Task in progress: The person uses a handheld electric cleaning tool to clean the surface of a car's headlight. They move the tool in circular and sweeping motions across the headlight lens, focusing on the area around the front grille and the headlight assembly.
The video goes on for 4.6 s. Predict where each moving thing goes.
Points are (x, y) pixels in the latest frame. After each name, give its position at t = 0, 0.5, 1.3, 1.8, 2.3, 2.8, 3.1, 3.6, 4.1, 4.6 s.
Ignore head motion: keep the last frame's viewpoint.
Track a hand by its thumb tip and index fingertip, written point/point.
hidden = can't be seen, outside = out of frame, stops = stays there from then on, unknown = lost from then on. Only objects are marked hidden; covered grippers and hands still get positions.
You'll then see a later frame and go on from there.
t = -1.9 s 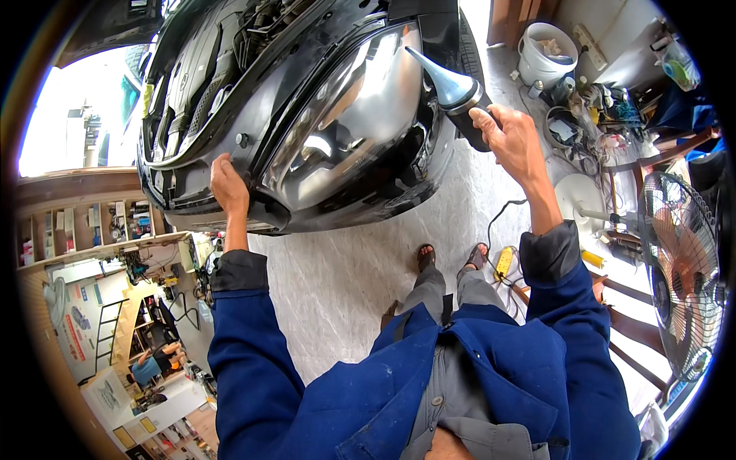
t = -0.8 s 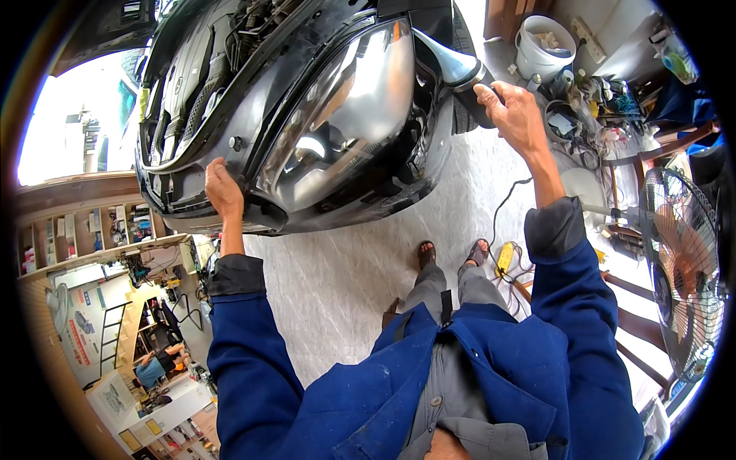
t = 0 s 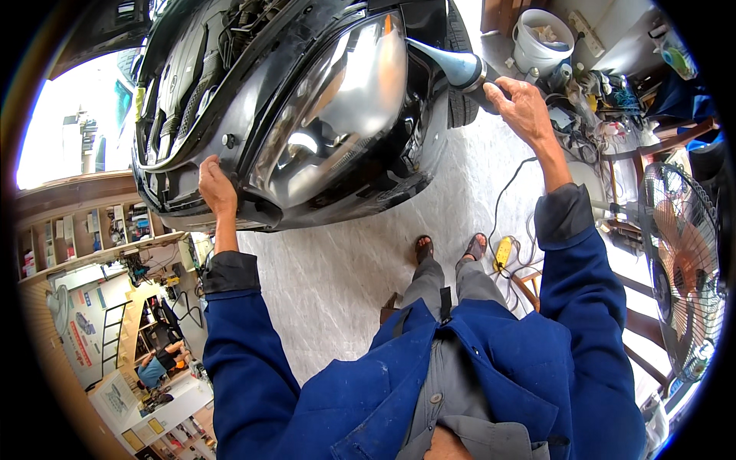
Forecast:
black electric vapor cup with blue funnel nozzle: (466, 71) (466, 69) (457, 77) (462, 76) (464, 77) (464, 89) (462, 88) (467, 87) (466, 106) (463, 121)
right hand: (485, 86)/(493, 93) (487, 85)/(494, 94) (479, 91)/(486, 101) (483, 89)/(490, 99) (486, 92)/(493, 103) (485, 104)/(494, 112) (484, 103)/(492, 112) (488, 102)/(496, 111) (486, 122)/(494, 130) (484, 136)/(491, 143)

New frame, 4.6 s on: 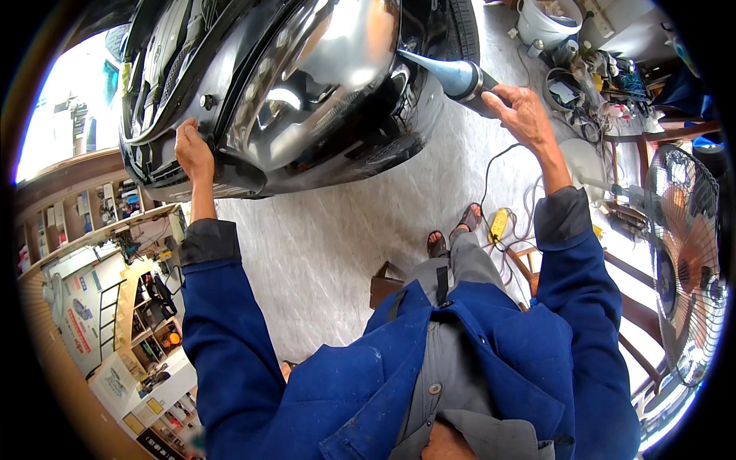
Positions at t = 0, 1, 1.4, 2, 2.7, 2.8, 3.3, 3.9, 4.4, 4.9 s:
black electric vapor cup with blue funnel nozzle: (461, 79) (444, 112) (430, 118) (435, 110) (410, 126) (414, 120) (428, 109) (401, 122) (422, 110) (424, 110)
right hand: (484, 96)/(492, 105) (465, 132)/(471, 136) (448, 142)/(453, 144) (451, 136)/(455, 139) (428, 151)/(433, 152) (432, 147)/(436, 148) (444, 138)/(447, 139) (421, 150)/(426, 152) (438, 137)/(442, 139) (440, 137)/(443, 139)

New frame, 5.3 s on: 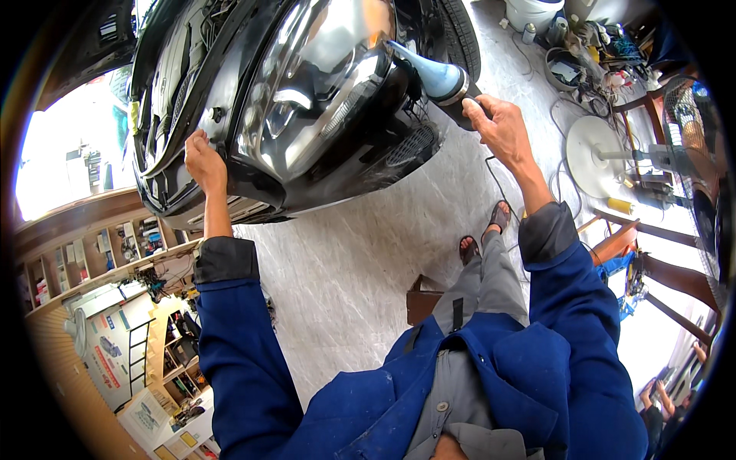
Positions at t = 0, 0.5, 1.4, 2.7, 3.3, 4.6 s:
black electric vapor cup with blue funnel nozzle: (445, 82) (451, 65) (447, 61) (446, 47) (445, 33) (437, 66)
right hand: (465, 104)/(469, 111) (470, 84)/(474, 94) (469, 81)/(474, 92) (469, 66)/(474, 77) (467, 50)/(474, 62) (464, 84)/(472, 93)

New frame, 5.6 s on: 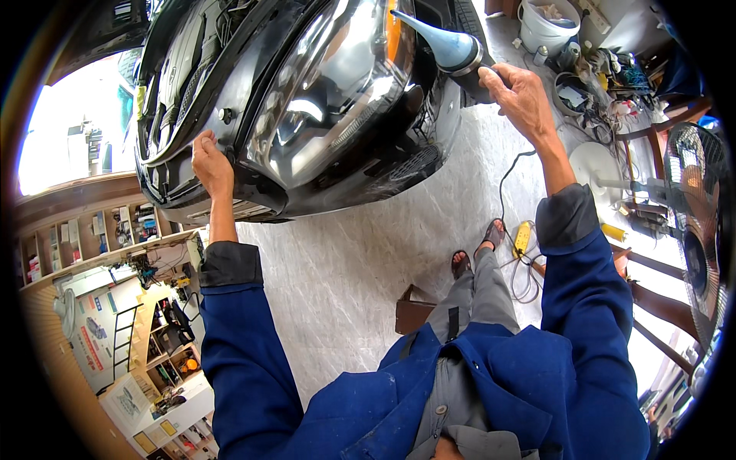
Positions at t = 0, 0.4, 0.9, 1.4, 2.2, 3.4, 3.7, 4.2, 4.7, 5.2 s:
black electric vapor cup with blue funnel nozzle: (458, 53) (454, 67) (448, 73) (437, 80) (422, 100) (448, 94) (448, 101) (425, 115) (429, 120) (446, 111)
right hand: (481, 72)/(486, 85) (480, 86)/(484, 98) (474, 95)/(480, 105) (466, 102)/(470, 109) (452, 123)/(460, 130) (471, 118)/(476, 125) (471, 126)/(476, 131) (450, 140)/(458, 141) (453, 146)/(460, 150) (467, 140)/(473, 145)

